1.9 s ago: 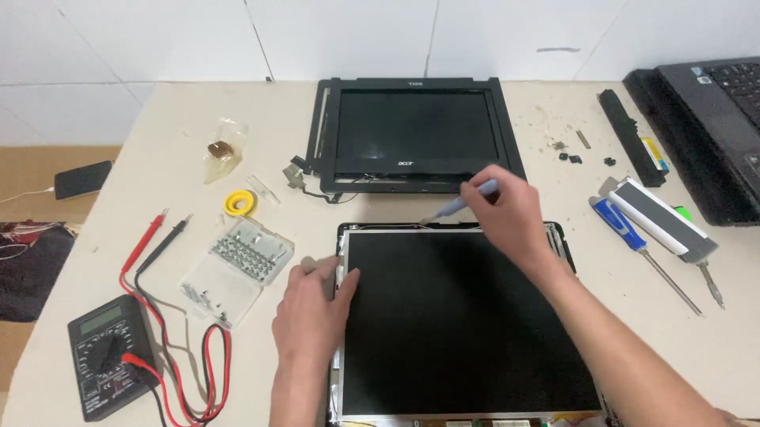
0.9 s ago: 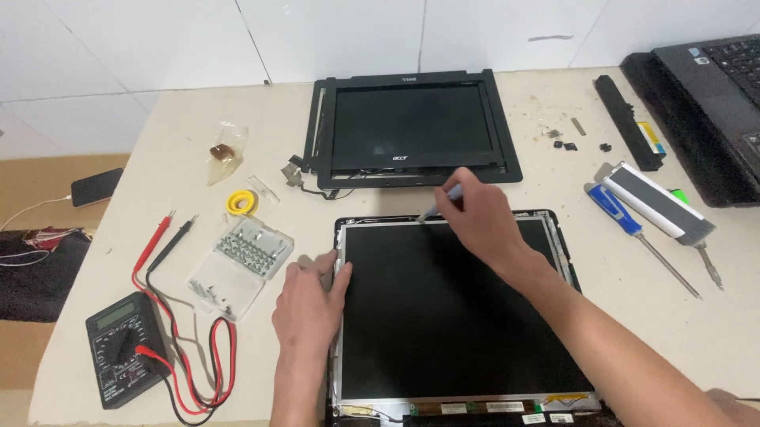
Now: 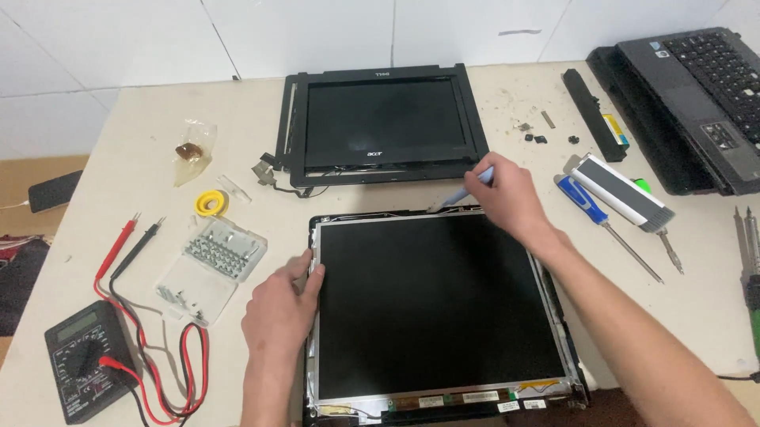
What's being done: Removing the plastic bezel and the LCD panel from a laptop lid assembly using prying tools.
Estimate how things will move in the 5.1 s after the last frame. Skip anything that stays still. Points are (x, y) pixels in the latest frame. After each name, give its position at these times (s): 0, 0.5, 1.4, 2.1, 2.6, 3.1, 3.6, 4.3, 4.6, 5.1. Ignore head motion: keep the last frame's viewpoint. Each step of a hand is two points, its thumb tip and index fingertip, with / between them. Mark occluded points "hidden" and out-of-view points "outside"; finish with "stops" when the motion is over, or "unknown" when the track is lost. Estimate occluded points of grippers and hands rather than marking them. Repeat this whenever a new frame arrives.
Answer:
light blue pen-shaped prying tool: (462, 192) (418, 194) (467, 186) (409, 195) (398, 200) (373, 202) (394, 195) (424, 195) (418, 197) (427, 195)
right hand: (466, 174)/(470, 184) (427, 172)/(429, 184) (477, 165)/(474, 177) (417, 176)/(419, 185) (404, 184)/(409, 188) (375, 185)/(380, 193) (400, 178)/(402, 182) (433, 178)/(436, 185) (423, 178)/(425, 186) (435, 179)/(440, 187)

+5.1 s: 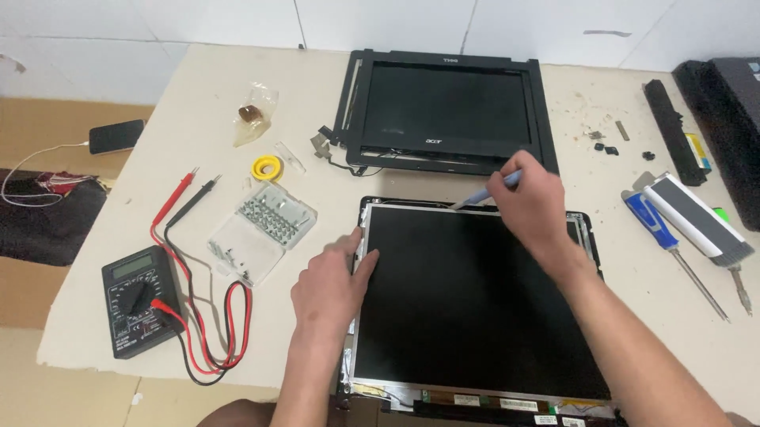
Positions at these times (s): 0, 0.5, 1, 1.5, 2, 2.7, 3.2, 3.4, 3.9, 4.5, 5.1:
light blue pen-shaped prying tool: (487, 192) (493, 183) (433, 194) (447, 184) (376, 175) (349, 200) (370, 248) (365, 176) (431, 170) (456, 182) (662, 261)
left hand: (372, 257)/(355, 235) (372, 255)/(353, 233) (374, 255)/(361, 234) (378, 253)/(365, 234) (375, 255)/(364, 235) (375, 257)/(359, 242) (372, 263)/(357, 254) (378, 261)/(359, 246) (380, 263)/(357, 242) stops
right hand: (498, 176)/(502, 186) (507, 167)/(510, 176) (441, 182)/(448, 185) (454, 170)/(455, 176) (368, 164)/(380, 157) (337, 202)/(351, 203) (369, 255)/(370, 247) (362, 172)/(376, 179) (436, 143)/(435, 172) (462, 163)/(466, 183) (673, 280)/(659, 264)

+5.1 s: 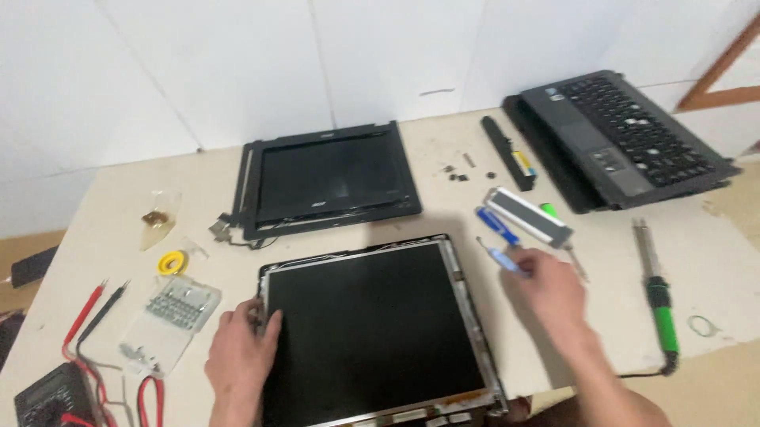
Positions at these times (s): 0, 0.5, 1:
left hand: (279, 312)/(260, 305) (253, 311)/(247, 319) (258, 325)/(255, 315)
right hand: (513, 272)/(506, 262) (579, 261)/(568, 263) (570, 225)/(568, 226)

